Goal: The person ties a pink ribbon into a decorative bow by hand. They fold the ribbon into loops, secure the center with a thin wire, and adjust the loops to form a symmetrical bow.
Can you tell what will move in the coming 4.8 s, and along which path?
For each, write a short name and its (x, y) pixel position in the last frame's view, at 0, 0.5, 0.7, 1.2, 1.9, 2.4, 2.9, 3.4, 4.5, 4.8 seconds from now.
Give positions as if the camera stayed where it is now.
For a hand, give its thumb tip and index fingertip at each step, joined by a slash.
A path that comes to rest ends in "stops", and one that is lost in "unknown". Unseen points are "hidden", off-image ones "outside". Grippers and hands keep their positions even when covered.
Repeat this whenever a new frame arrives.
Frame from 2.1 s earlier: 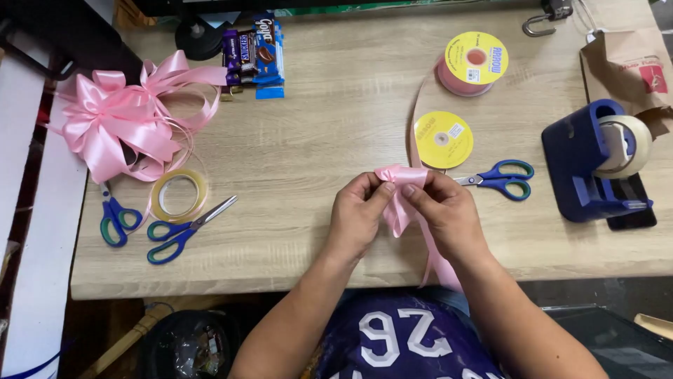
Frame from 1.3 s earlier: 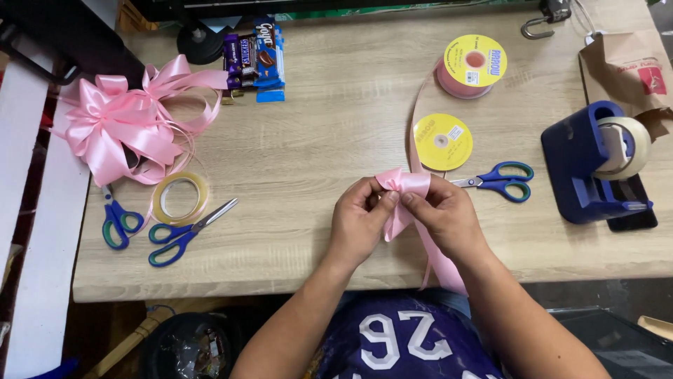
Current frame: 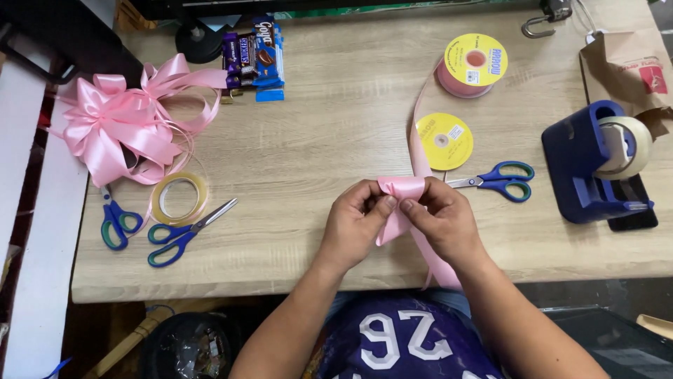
left hand: (394, 196)/(394, 197) (395, 203)/(395, 205) (398, 207)/(393, 205) (396, 205)/(395, 206) (398, 207)/(396, 206) (400, 206)/(402, 208) (399, 204)/(398, 206) (400, 208)/(395, 209) (397, 201)/(396, 206) (398, 199)/(396, 203)
right hand: (401, 202)/(403, 198) (403, 205)/(411, 202) (405, 205)/(413, 202) (400, 212)/(408, 210) (405, 209)/(415, 207) (400, 214)/(410, 210) (409, 208)/(414, 206) (409, 211)/(417, 211) (408, 206)/(413, 205) (403, 201)/(408, 201)

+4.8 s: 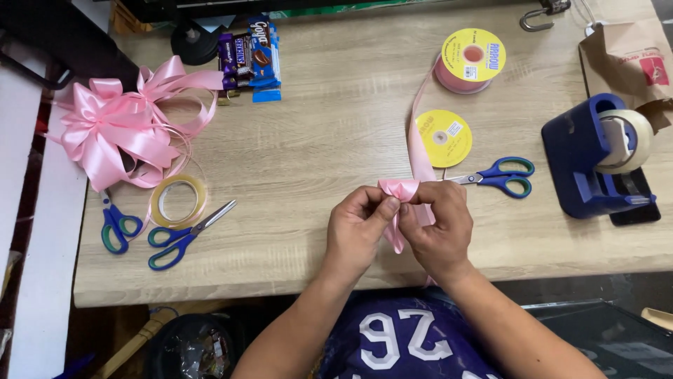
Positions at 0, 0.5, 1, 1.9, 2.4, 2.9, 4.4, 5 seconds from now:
pink satin ribbon: (399, 194) (388, 186) (384, 190) (387, 196) (383, 210) (371, 190) (376, 223) (371, 218)
left hand: (396, 197)/(395, 202) (385, 192)/(382, 196) (376, 192)/(382, 196) (386, 205)/(380, 203) (370, 215)/(368, 211) (369, 193)/(369, 188) (357, 221)/(354, 219) (338, 214)/(333, 211)
right hand: (401, 200)/(407, 199) (400, 202)/(396, 200) (403, 216)/(386, 197) (407, 229)/(393, 206) (418, 197)/(398, 181) (379, 218)/(370, 198) (407, 209)/(405, 221) (397, 221)/(390, 224)

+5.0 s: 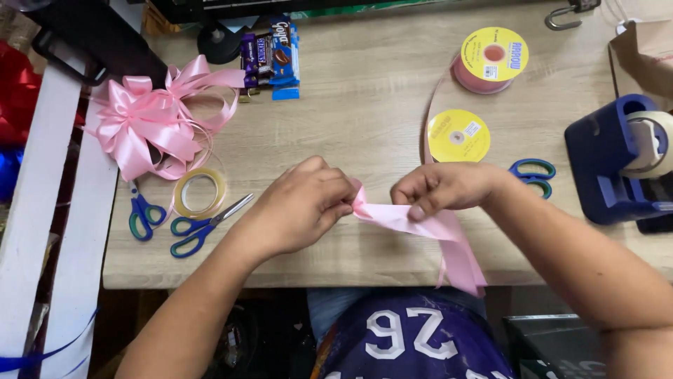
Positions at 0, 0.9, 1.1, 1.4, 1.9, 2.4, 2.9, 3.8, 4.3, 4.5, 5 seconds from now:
pink satin ribbon: (385, 215) (377, 184) (377, 184) (380, 184) (378, 182) (381, 182) (384, 183) (390, 185) (394, 186) stops
left hand: (352, 209)/(348, 207) (373, 187)/(370, 194) (377, 189)/(373, 195) (379, 185)/(374, 193) (374, 184)/(375, 189) (376, 186)/(376, 189) (378, 187)/(379, 189) (383, 190)/(379, 194) (385, 193)/(383, 198) (389, 198)/(386, 199) (391, 200)/(389, 196)
right hand: (411, 219)/(404, 222) (385, 175)/(399, 179) (387, 173)/(400, 178) (390, 167)/(412, 174) (386, 181)/(392, 179) (387, 185)/(391, 179) (387, 194)/(391, 188) (397, 201)/(394, 194) (399, 200)/(405, 194) stops

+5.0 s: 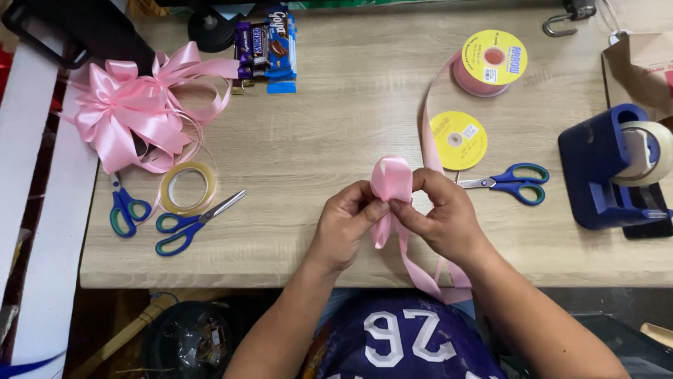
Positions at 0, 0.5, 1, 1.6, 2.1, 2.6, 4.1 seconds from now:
pink satin ribbon: (391, 192) (395, 189) (399, 194) (402, 192) (404, 196) (411, 194) (403, 181)
right hand: (393, 204)/(401, 198) (398, 203)/(406, 202) (400, 208)/(405, 197) (403, 204)/(409, 199) (402, 212)/(406, 200) (409, 207)/(413, 201) (404, 191)/(412, 186)

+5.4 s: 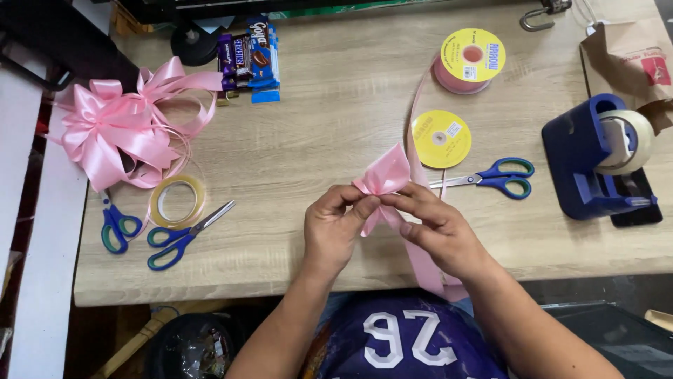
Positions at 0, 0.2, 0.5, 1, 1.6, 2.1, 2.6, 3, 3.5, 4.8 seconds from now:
pink satin ribbon: (383, 186) (386, 188) (388, 189) (397, 206) (383, 199) (383, 194) (378, 196) (346, 177) (313, 186) (382, 208)
left hand: (378, 198)/(371, 198) (383, 200)/(376, 197) (383, 199)/(373, 202) (386, 210)/(381, 209) (384, 208)/(385, 202) (379, 195)/(384, 187) (374, 192)/(374, 189) (338, 169)/(339, 165) (296, 183)/(309, 172) (376, 204)/(382, 201)
right hand: (399, 227)/(384, 200) (404, 232)/(387, 201) (404, 230)/(390, 201) (433, 200)/(418, 203) (395, 184)/(381, 180) (394, 168)/(381, 167) (412, 212)/(412, 209) (415, 229)/(420, 221) (453, 240)/(452, 240) (406, 205)/(408, 179)

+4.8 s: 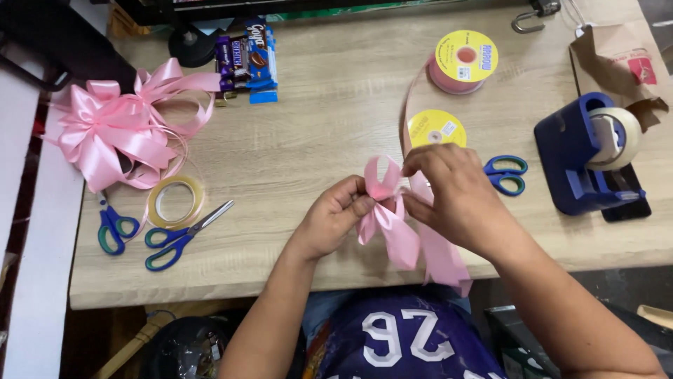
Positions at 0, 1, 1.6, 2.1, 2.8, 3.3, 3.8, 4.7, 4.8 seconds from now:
pink satin ribbon: (383, 201) (381, 196) (372, 184) (377, 183) (384, 190) (380, 187) (380, 186) (387, 188) (386, 188)
left hand: (376, 197)/(382, 194) (371, 188)/(374, 190) (364, 174)/(361, 176) (370, 173)/(367, 174) (375, 183)/(376, 186) (376, 176)/(375, 180) (378, 178)/(376, 183) (384, 180)/(384, 188) (382, 180)/(381, 186)
right hand: (405, 199)/(407, 173) (400, 202)/(402, 162) (406, 210)/(409, 152) (416, 200)/(416, 172) (393, 195)/(392, 189) (392, 185)/(389, 178) (393, 185)/(395, 178) (400, 187)/(400, 185) (398, 185)/(398, 183)

